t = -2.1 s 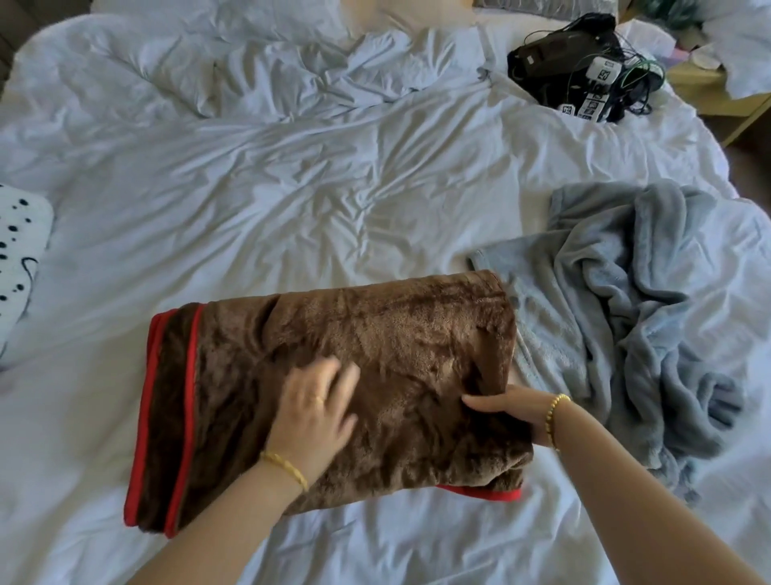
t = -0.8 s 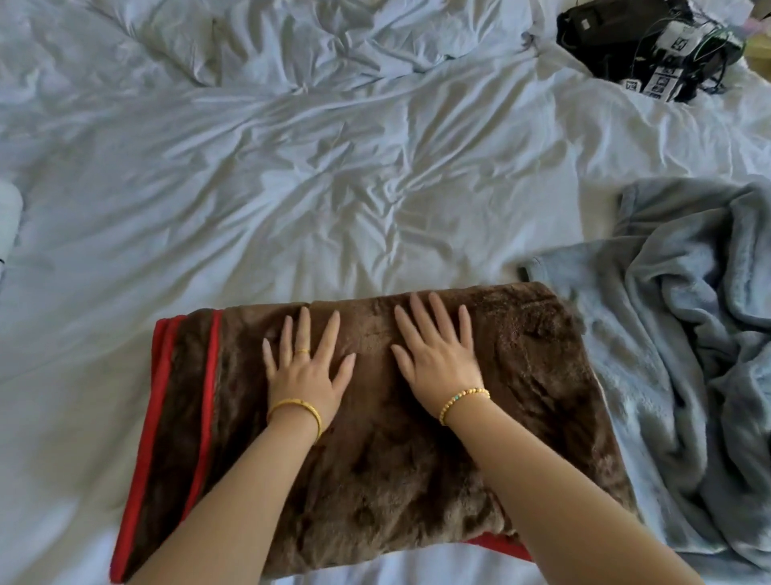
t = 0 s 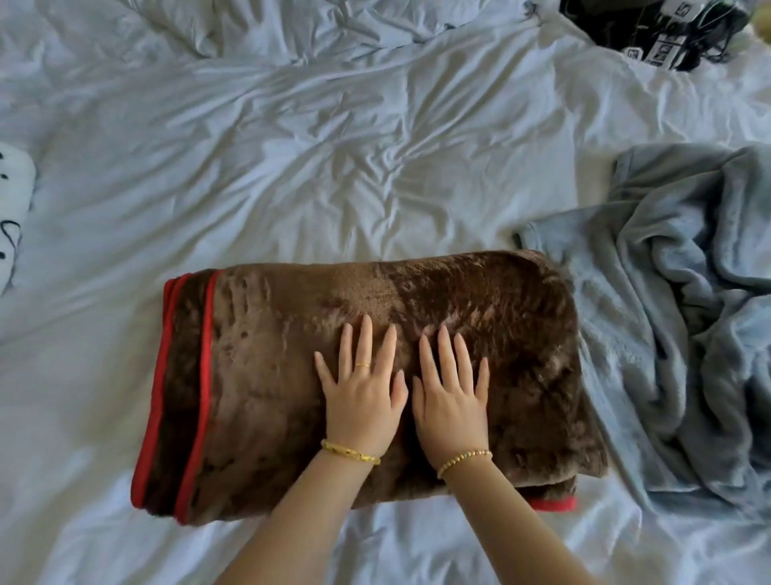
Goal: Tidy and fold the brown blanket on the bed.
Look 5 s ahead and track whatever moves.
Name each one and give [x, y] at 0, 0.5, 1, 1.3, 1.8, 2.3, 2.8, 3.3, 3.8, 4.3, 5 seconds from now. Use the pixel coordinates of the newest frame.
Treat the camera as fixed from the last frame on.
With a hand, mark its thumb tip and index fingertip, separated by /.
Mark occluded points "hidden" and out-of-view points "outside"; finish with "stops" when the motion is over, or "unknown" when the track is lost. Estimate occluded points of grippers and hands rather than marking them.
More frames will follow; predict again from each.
brown blanket with red trim: [367, 386] [364, 378] [363, 382] [319, 391] [323, 397] [235, 372] [244, 374] [269, 377] stops
left hand: [395, 386]/[386, 338] [345, 394]/[330, 348] [393, 331]/[380, 301] [367, 315]/[374, 309] [435, 292]/[426, 343] [139, 383]/[160, 394] [208, 338]/[211, 279] [252, 297]/[260, 258] [266, 287]/[277, 262] [262, 327]/[262, 292] [223, 410]/[209, 371]
right hand: [415, 380]/[422, 349] [526, 376]/[551, 379] [476, 369]/[481, 341] [378, 381]/[402, 331] [420, 316]/[399, 330] [217, 354]/[236, 292] [281, 366]/[295, 303] [253, 360]/[280, 321] [272, 341]/[289, 302] [268, 285]/[282, 252] [262, 381]/[325, 342]

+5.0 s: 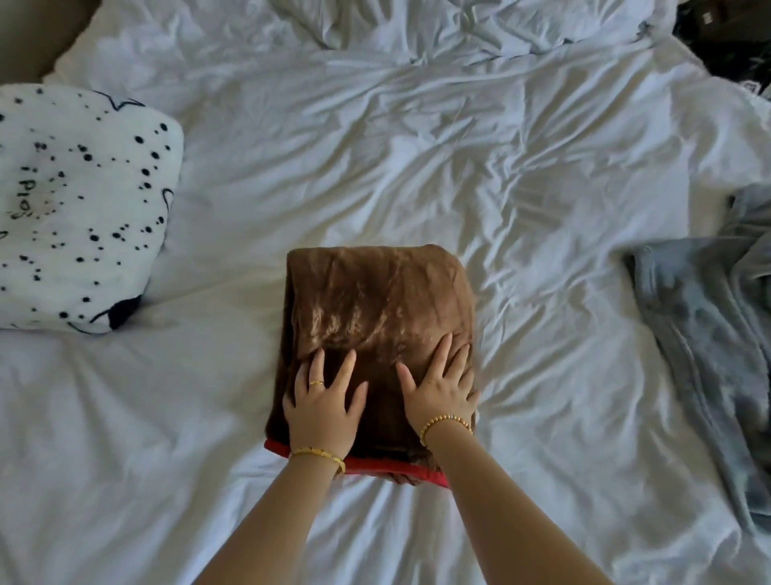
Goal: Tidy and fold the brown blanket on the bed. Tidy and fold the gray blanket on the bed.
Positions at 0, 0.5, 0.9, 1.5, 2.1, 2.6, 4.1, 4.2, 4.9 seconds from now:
brown blanket with red trim: [376, 359] [386, 346] [265, 270] outside [76, 194] stops
gray fleece blanket: [717, 332] [717, 332] [717, 332] [717, 332] [717, 332] [717, 332] [717, 332] [717, 332] [633, 333]
left hand: [364, 383]/[348, 347] [340, 323]/[327, 330] [181, 228]/[204, 244] outside [76, 191]/[76, 161] outside/[9, 187] outside outside [769, 477]/outside
right hand: [398, 362]/[451, 334] [429, 329]/[438, 341] [302, 268]/[282, 285] [12, 151]/[43, 99] [70, 196]/[95, 170] [64, 248]/[90, 206] outside outside outside

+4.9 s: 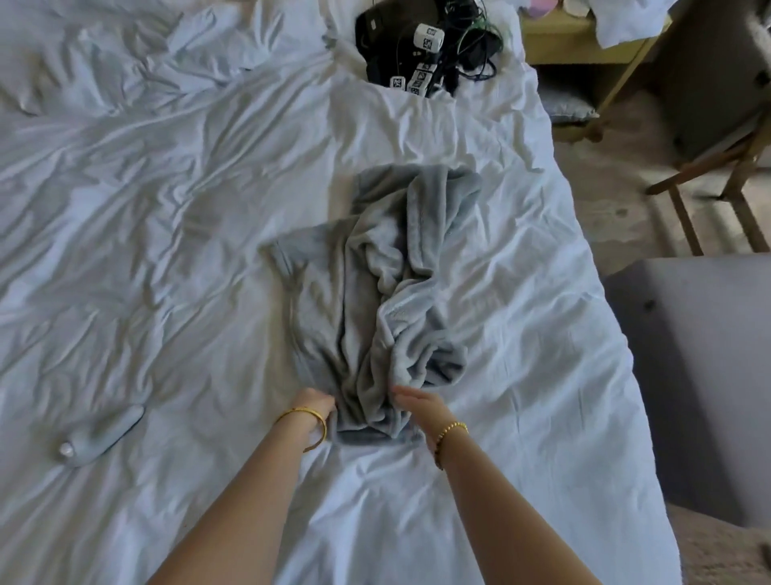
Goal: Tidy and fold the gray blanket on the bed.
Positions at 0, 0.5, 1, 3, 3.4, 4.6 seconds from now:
gray fleece blanket: [376, 302] [369, 283] [332, 273] outside [272, 308] [262, 293]
left hand: [326, 405]/[332, 415] [335, 364]/[341, 353] outside unknown
right hand: [397, 402]/[387, 393] [366, 359]/[345, 344] [246, 458]/[265, 440] unknown

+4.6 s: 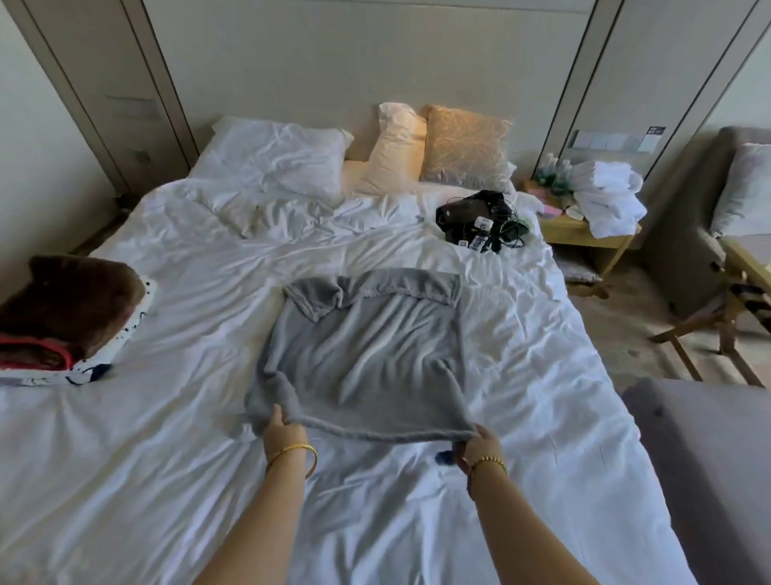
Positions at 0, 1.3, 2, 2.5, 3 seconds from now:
gray fleece blanket: [367, 356] [409, 344] [412, 354] [413, 347] [411, 343]
left hand: [287, 418]/[278, 413] [409, 379]/[440, 414] [377, 358]/[379, 365] [410, 357]/[415, 361] [416, 355]/[408, 359]
right hand: [466, 449]/[462, 431] [437, 385]/[455, 361] [448, 387]/[446, 397] [420, 382]/[422, 397] [428, 367]/[425, 383]

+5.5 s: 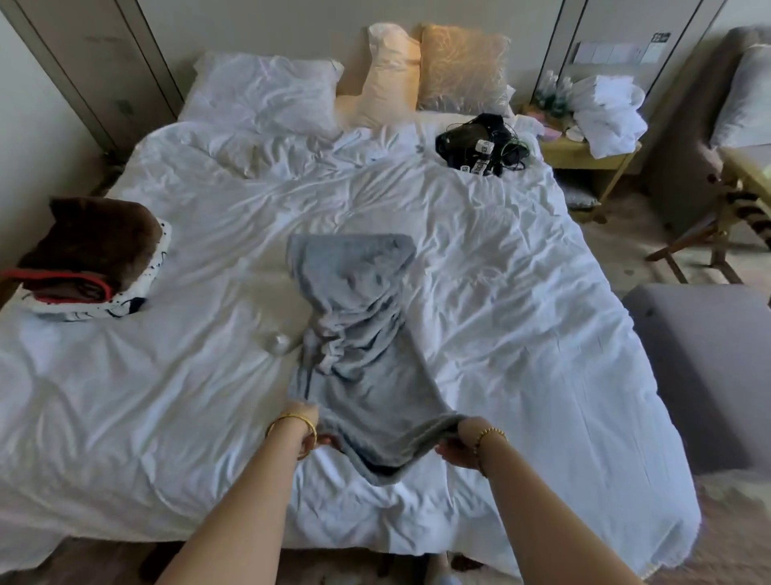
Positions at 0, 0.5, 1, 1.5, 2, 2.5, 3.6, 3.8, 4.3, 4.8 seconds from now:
gray fleece blanket: [361, 350] [370, 108] [389, 381] [425, 247] [411, 362] [424, 337] [416, 341] [416, 241] [417, 167] [393, 261]
left hand: [316, 407]/[315, 416] [286, 150]/[294, 157] [331, 423]/[325, 427] [342, 364]/[341, 362] [344, 390]/[337, 392] [371, 341]/[374, 347] [373, 317]/[364, 329] [383, 207]/[379, 219] [382, 175]/[342, 179] [332, 318]/[326, 320]
right hand: [455, 436]/[440, 441] [495, 154]/[509, 84] [438, 475]/[423, 492] [499, 406]/[496, 412] [485, 414]/[482, 404] [490, 371]/[478, 366] [456, 342]/[454, 343] [454, 229]/[452, 217] [483, 191]/[480, 190] [450, 334]/[447, 332]

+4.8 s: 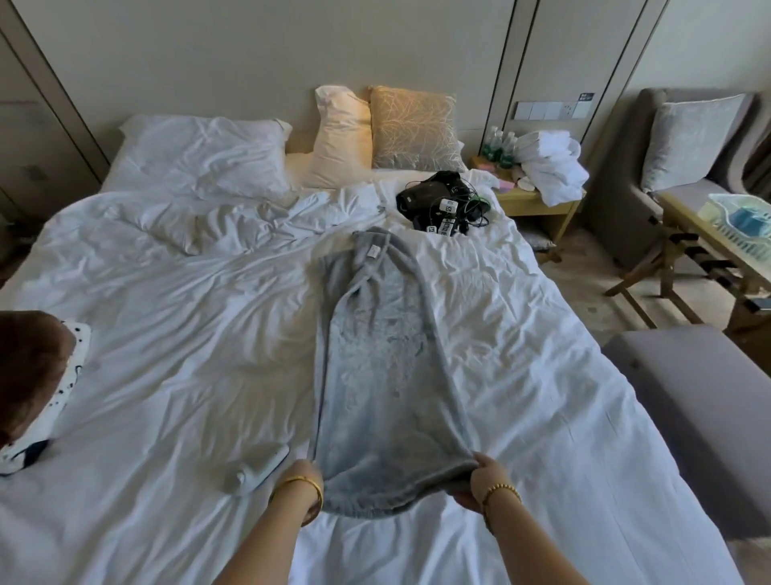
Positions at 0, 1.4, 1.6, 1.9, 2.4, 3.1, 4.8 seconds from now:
gray fleece blanket: [383, 374] hidden [435, 465] [433, 538] outside [422, 529] [410, 434]

